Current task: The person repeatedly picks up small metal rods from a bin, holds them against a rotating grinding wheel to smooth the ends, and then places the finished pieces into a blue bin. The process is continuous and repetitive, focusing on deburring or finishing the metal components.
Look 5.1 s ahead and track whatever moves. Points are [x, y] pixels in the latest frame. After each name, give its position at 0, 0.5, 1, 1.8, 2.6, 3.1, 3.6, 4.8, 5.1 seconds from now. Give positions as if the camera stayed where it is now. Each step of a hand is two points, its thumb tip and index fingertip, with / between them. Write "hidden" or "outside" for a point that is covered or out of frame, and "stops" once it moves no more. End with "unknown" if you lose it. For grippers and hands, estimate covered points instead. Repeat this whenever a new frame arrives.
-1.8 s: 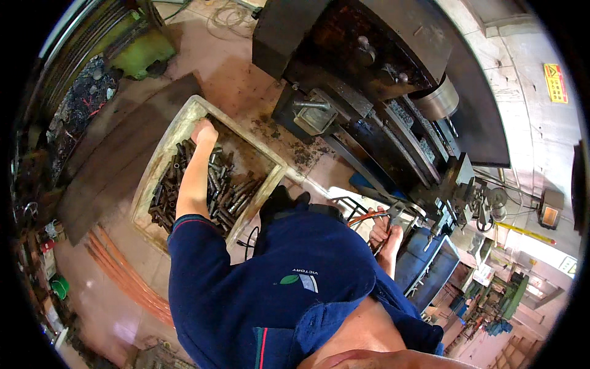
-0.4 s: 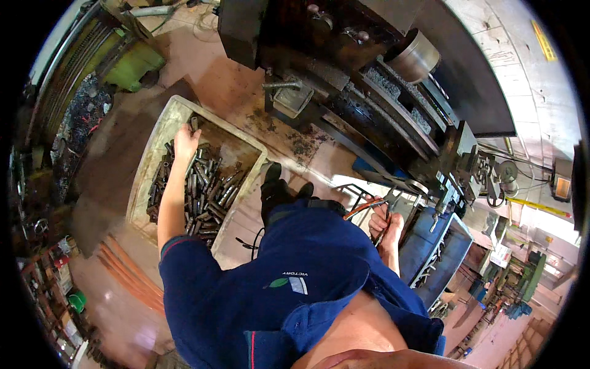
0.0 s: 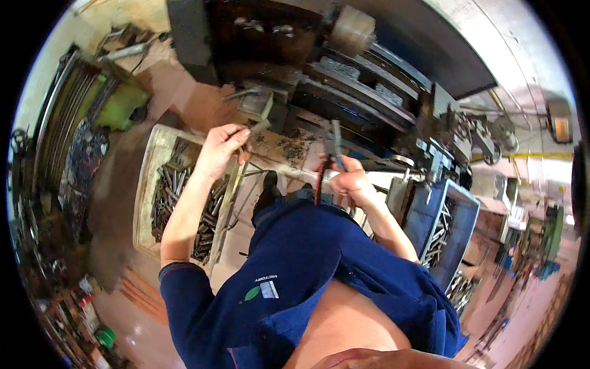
red-handled pliers: [331, 157] [343, 160] [346, 163] [399, 124] [407, 98] [383, 80] [380, 78] [384, 81] [386, 81]
short metal rod: [255, 129] [330, 134] [334, 140] [402, 96] [406, 75] [381, 57] [378, 56] [383, 60] [384, 59]
left hand: [246, 131]/[251, 135] [330, 123]/[319, 139] [342, 128]/[335, 143] [376, 159]/[377, 144] [403, 136]/[401, 123] [382, 122]/[379, 117] [380, 123]/[377, 114] [380, 123]/[376, 117] [385, 121]/[377, 119]
right hand: [335, 178]/[322, 158] [341, 191]/[334, 173] [336, 186]/[342, 176] [388, 127]/[390, 121] [394, 102]/[395, 98] [374, 87]/[377, 85] [371, 87]/[374, 84] [372, 88]/[374, 87] [376, 88]/[378, 88]

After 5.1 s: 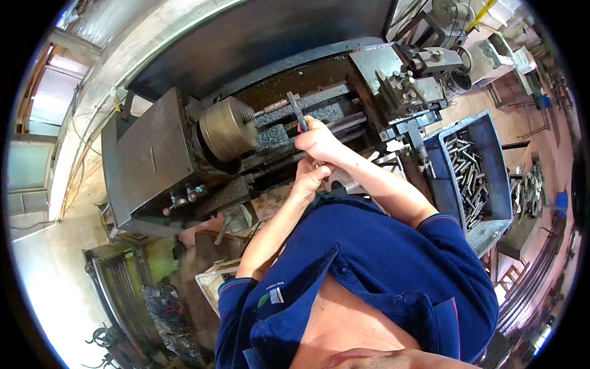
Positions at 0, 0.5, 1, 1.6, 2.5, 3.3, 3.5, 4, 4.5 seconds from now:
red-handled pliers: [301, 121] [303, 119] [293, 123] [364, 142] [466, 172] [388, 198] [387, 201] [374, 206] [320, 227]
short metal rod: [281, 104] [282, 101] [275, 105] [367, 118] hidden hidden hidden hidden hidden
short metal rod: hidden hidden hidden hidden hidden [227, 267] [224, 263] [223, 271] [253, 245]
left hand: [330, 166]/[328, 158] [333, 167]/[330, 157] [326, 167]/[323, 158] [359, 188]/[348, 151] [340, 221]/[330, 212] [232, 273]/[229, 273] [232, 268]/[227, 266] [228, 273]/[223, 274] [246, 259]/[249, 251]
right hand: [299, 140]/[302, 134] [302, 138]/[303, 131] [291, 142]/[293, 135] [352, 160]/[350, 140] [479, 177]/[467, 162] [401, 203]/[378, 183] [401, 204]/[377, 187] [382, 204]/[364, 196] [332, 247]/[317, 235]

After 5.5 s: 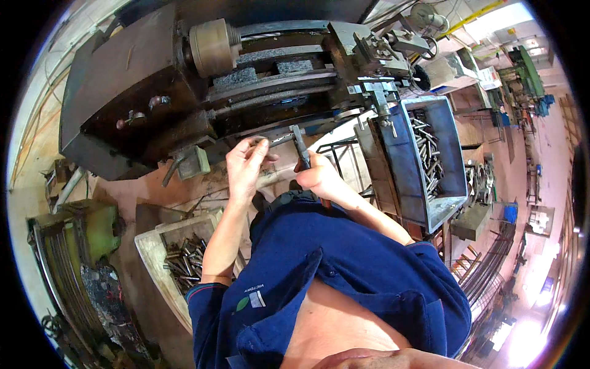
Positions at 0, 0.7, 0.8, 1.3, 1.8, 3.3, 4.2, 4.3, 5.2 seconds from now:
red-handled pliers: [303, 155] [312, 95] [309, 86] [308, 61] [279, 58] [272, 61] [272, 58] [274, 58] [356, 101]
short metal rod: [281, 139] [298, 74] [296, 65] [294, 41] [265, 43] [258, 44] [259, 41] [258, 41] [371, 82]
left hand: [266, 142]/[267, 140] [325, 154]/[319, 131] [322, 144]/[317, 120] [327, 103]/[318, 90] [305, 103]/[298, 94] [299, 104]/[294, 97] [299, 98]/[296, 97] [301, 100]/[296, 96] [334, 141]/[329, 105]
right hand: [300, 176]/[299, 168] [303, 110]/[305, 104] [302, 102]/[304, 96] [301, 73]/[300, 67] [274, 75]/[277, 69] [267, 77]/[270, 72] [266, 74]/[269, 72] [269, 72]/[272, 71] [343, 107]/[343, 88]

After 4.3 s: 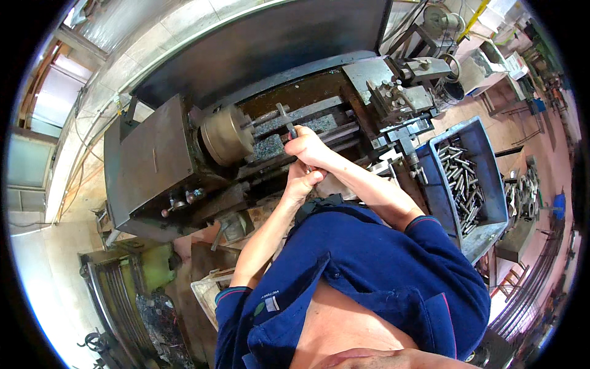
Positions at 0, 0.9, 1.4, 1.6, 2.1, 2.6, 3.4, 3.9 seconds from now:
red-handled pliers: [291, 130] [379, 161] [423, 186] [456, 188] [402, 196] [358, 213] [362, 223] [322, 232]
short metal rod: [272, 114] [391, 140] hidden hidden hidden hidden hidden hidden
short metal rod: hidden hidden hidden hidden hidden hidden [221, 280] [242, 270]
left hand: [323, 174]/[321, 163] [362, 202]/[354, 167] [369, 213]/[365, 198] [339, 221]/[328, 210] [283, 255]/[278, 249] [223, 282]/[220, 280] [225, 283]/[221, 284] [238, 281]/[243, 280]
right hand: [289, 146]/[293, 143] [365, 174]/[364, 151] [421, 192]/[413, 185] [467, 186]/[454, 176] [420, 196]/[391, 186] [367, 209]/[348, 205] [371, 220]/[355, 218] [333, 250]/[315, 238]

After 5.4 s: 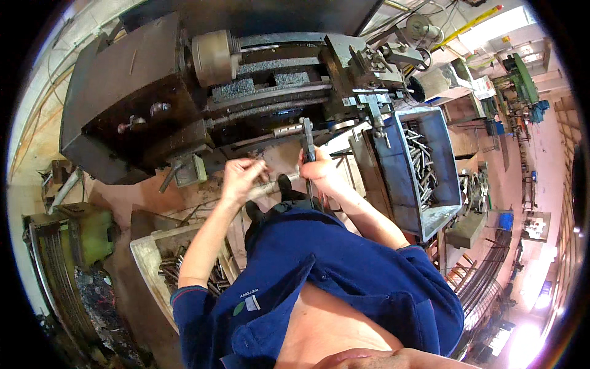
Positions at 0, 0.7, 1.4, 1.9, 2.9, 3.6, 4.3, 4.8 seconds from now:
red-handled pliers: [310, 151] [307, 83] [281, 71] [271, 74] [269, 74] [282, 70] [299, 72] [354, 117]
short metal rod: [290, 129] [295, 59] [266, 56] [254, 60] [256, 58] [267, 52] [287, 52] [370, 101]
left hand: [265, 165]/[266, 166] [322, 126]/[313, 109] [304, 114]/[300, 105] [297, 113]/[295, 106] [292, 117]/[291, 108] [298, 109]/[295, 111] [313, 115]/[309, 110] [331, 157]/[329, 125]
right hand: [303, 168]/[300, 161] [302, 95]/[301, 86] [274, 88]/[278, 84] [266, 91]/[268, 87] [265, 90]/[267, 86] [273, 84]/[277, 83] [291, 84]/[293, 82] [343, 123]/[343, 111]

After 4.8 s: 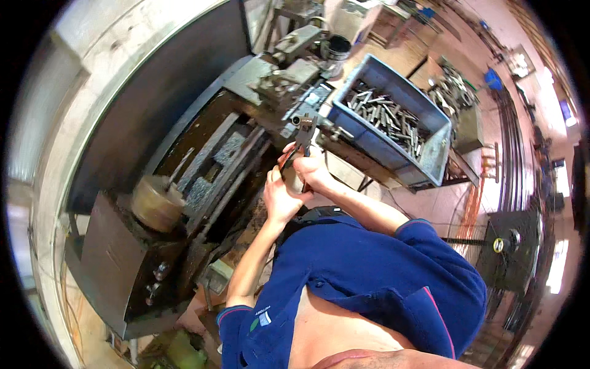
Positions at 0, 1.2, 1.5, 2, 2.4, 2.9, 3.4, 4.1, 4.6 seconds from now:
red-handled pliers: [301, 145] [334, 164] [310, 194] [301, 207] [281, 227] [289, 250] [288, 244] [280, 190] [244, 150]
short metal rod: hidden hidden hidden [252, 341] [243, 340] [261, 259] [266, 246] [253, 177] [219, 139]
left hand: [308, 193]/[287, 167] [269, 291]/[260, 291] [252, 347]/[250, 350] [255, 345]/[253, 348] [247, 350]/[246, 343] [259, 270]/[259, 262] [261, 253]/[262, 246] [296, 242]/[282, 223] [288, 178]/[270, 163]
right hand: [295, 161]/[288, 150] [349, 156]/[320, 163] [319, 185]/[296, 189] [307, 199]/[289, 207] [295, 234]/[279, 234] [313, 261]/[306, 254] [306, 259]/[300, 250] [281, 206]/[276, 201] [247, 167]/[243, 157]

